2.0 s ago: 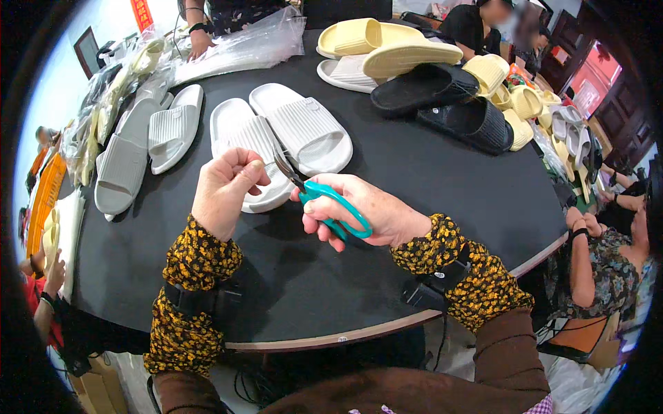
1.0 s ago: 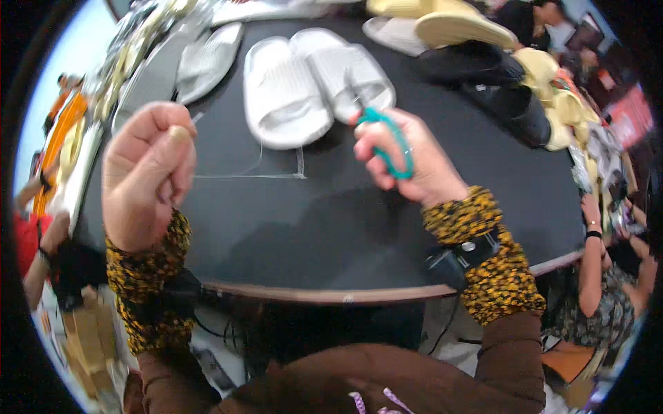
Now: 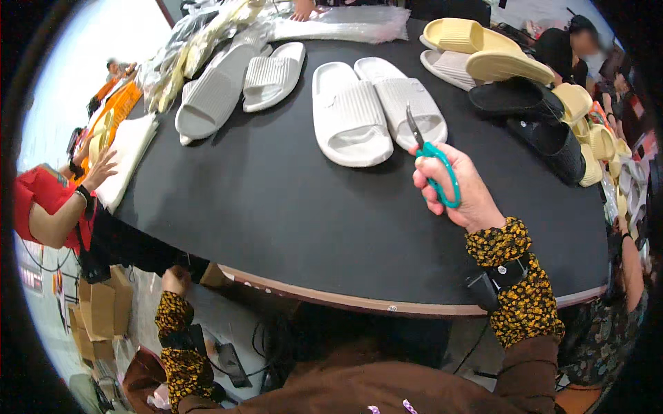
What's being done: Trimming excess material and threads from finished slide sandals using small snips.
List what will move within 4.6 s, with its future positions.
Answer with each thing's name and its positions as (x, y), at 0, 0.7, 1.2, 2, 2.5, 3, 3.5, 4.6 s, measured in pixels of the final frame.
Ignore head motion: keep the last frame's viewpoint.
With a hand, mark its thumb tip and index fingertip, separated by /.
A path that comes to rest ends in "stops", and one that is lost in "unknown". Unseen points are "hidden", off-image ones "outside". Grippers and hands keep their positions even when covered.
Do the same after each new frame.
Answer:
teal-handled snips: (433, 166) (432, 156) (446, 153) (454, 147) (448, 149) (441, 151) (426, 161) (422, 168)
white ribbed slide sandal: (349, 114) (349, 114) (336, 119) (344, 168) (357, 197) (372, 166) (374, 119) (382, 119)
white ribbed slide sandal: (404, 101) (404, 101) (404, 101) (391, 103) (391, 115) (384, 99) (352, 62) (360, 58)
left hand: (186, 273)/(184, 272) (230, 130)/(233, 117) (360, 91)/(350, 76) (355, 116)/(357, 108) (345, 148)/(346, 129) (357, 125)/(353, 110) (340, 91)/(332, 76) (339, 94)/(332, 75)
right hand: (421, 160)/(414, 155) (422, 153)/(413, 146) (435, 147)/(426, 144) (442, 141)/(435, 133) (438, 143)/(430, 136) (431, 146)/(428, 130) (427, 165)/(432, 144) (421, 169)/(428, 150)

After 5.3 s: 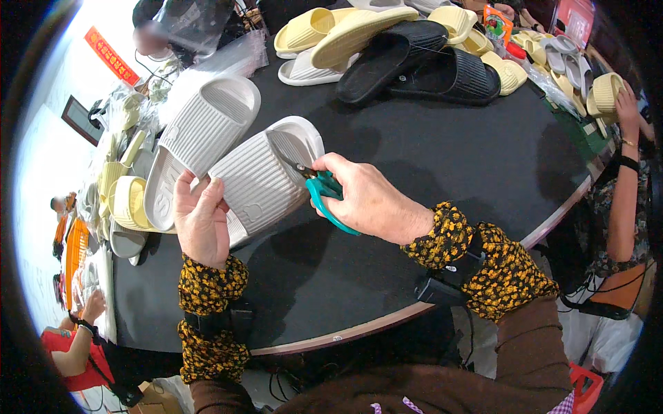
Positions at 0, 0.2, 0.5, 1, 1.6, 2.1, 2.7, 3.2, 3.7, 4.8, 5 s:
teal-handled snips: (322, 193) (323, 191) (324, 188) (324, 186) (327, 181) (329, 178) (322, 169) (321, 166) (324, 158) (326, 154) (325, 152)
white ribbed slide sandal: (261, 179) (262, 179) (264, 180) (263, 179) (263, 179) (268, 180) (270, 185) (274, 185) (276, 191) stops
white ribbed slide sandal: (202, 140) (204, 137) (203, 133) (203, 131) (204, 130) (212, 126) (215, 123) (222, 116) (231, 118) stops
left hand: (212, 181)/(200, 162) (216, 183)/(202, 161) (219, 182)/(204, 160) (219, 184)/(203, 163) (221, 184)/(201, 160) (228, 188)/(207, 159) (231, 190)/(210, 160) (234, 192)/(213, 154) (236, 196)/(218, 160) (241, 194)/(226, 164) (241, 194)/(226, 166)
right hand: (320, 196)/(320, 170) (324, 194)/(324, 167) (323, 192)/(323, 165) (325, 190)/(323, 163) (330, 182)/(329, 156) (330, 180)/(328, 153) (322, 179)/(324, 144) (317, 172)/(314, 140) (317, 169)/(318, 130) (312, 163)/(318, 118) (312, 162)/(318, 119)

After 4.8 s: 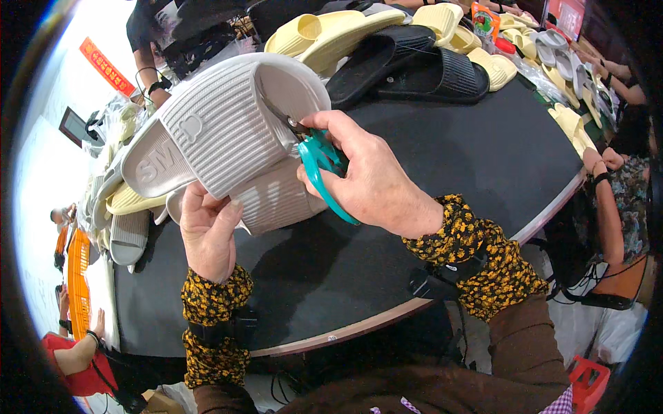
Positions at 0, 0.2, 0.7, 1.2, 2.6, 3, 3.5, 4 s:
teal-handled snips: (317, 159) (316, 158) (320, 152) (335, 129) (400, 94) (401, 102) (395, 94) (394, 97)
white ribbed slide sandal: (272, 200) (272, 199) (272, 199) (273, 195) (177, 270) (161, 342) (191, 341) (246, 282)
white ribbed slide sandal: (227, 126) (227, 126) (227, 127) (219, 132) (253, 117) (254, 103) (242, 137) (304, 175)
left hand: (235, 203)/(219, 174) (235, 202)/(220, 175) (233, 203)/(218, 175) (230, 208)/(211, 169) (238, 208)/(216, 160) (206, 248)/(207, 232) (233, 284)/(241, 278) (225, 277)/(226, 270)
right hand: (303, 169)/(308, 124) (304, 168)/(307, 125) (305, 163)/(309, 122) (320, 141)/(327, 103) (379, 89)/(393, 64) (386, 89)/(392, 75) (378, 86)/(385, 66) (374, 107)/(375, 77)

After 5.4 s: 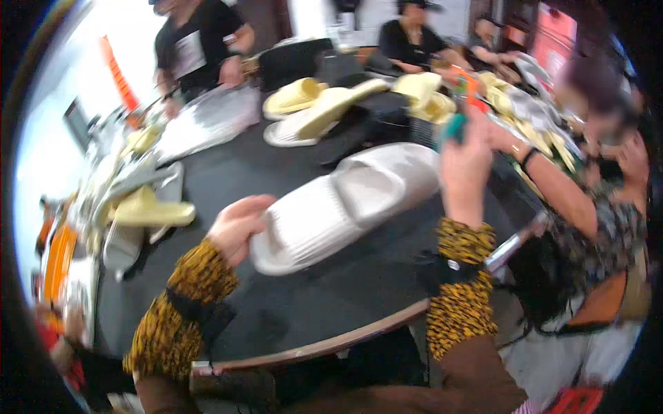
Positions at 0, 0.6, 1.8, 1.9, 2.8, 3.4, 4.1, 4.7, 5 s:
teal-handled snips: (456, 124) (398, 143) (320, 193) (323, 192) (338, 179) (342, 182) (337, 189) (340, 185) (333, 189)
white ribbed slide sandal: (311, 226) (373, 198) hidden hidden hidden hidden hidden hidden hidden
white ribbed slide sandal: (378, 184) (439, 175) hidden hidden hidden hidden hidden hidden hidden
yellow slide sandals: (151, 210) (151, 210) (201, 179) (215, 177) (303, 212) stops
pale grey ribbed slide sandal: hidden hidden (122, 189) (132, 188) (217, 198) (217, 198) (217, 198) (217, 198) (227, 202)
pale grey ribbed slide sandal: (140, 178) (140, 178) (174, 144) (186, 141) (282, 168) stops
grey ribbed slide sandal: (123, 245) (123, 245) (123, 245) (123, 245) (123, 245) (123, 226) (149, 237) (136, 228) (136, 228)
left hand: (264, 225)/(272, 201) (323, 166)/(313, 153) (185, 175)/(174, 169) (193, 173)/(182, 167) (109, 235)/(94, 221) (114, 242)/(103, 225) (135, 247)/(131, 245) (190, 204)/(183, 190) (224, 181)/(215, 166)
right hand: (442, 131)/(456, 108) (370, 147)/(383, 109) (306, 202)/(307, 173) (307, 200)/(308, 170) (321, 185)/(324, 158) (329, 188)/(329, 164) (322, 193)/(326, 168) (326, 189)/(327, 165) (318, 194)/(321, 169)

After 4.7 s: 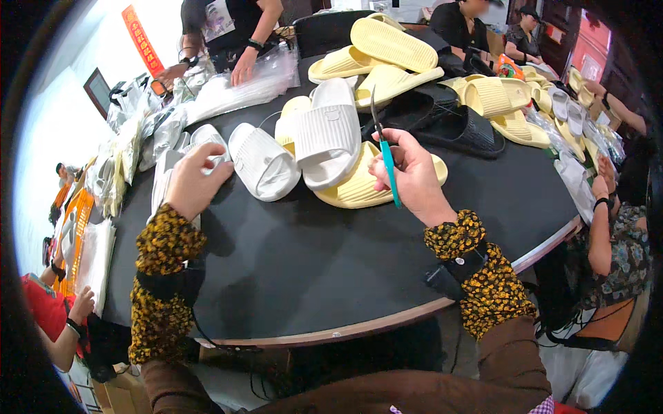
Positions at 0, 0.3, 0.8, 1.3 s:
pale grey ribbed slide sandal: (263, 161) (265, 166) (281, 183) (282, 185)
pale grey ribbed slide sandal: (328, 135) (328, 135) (328, 135) (337, 153)
left hand: (225, 167)/(218, 152) (262, 145)/(252, 130) (292, 149)/(287, 138) (312, 154)/(303, 147)

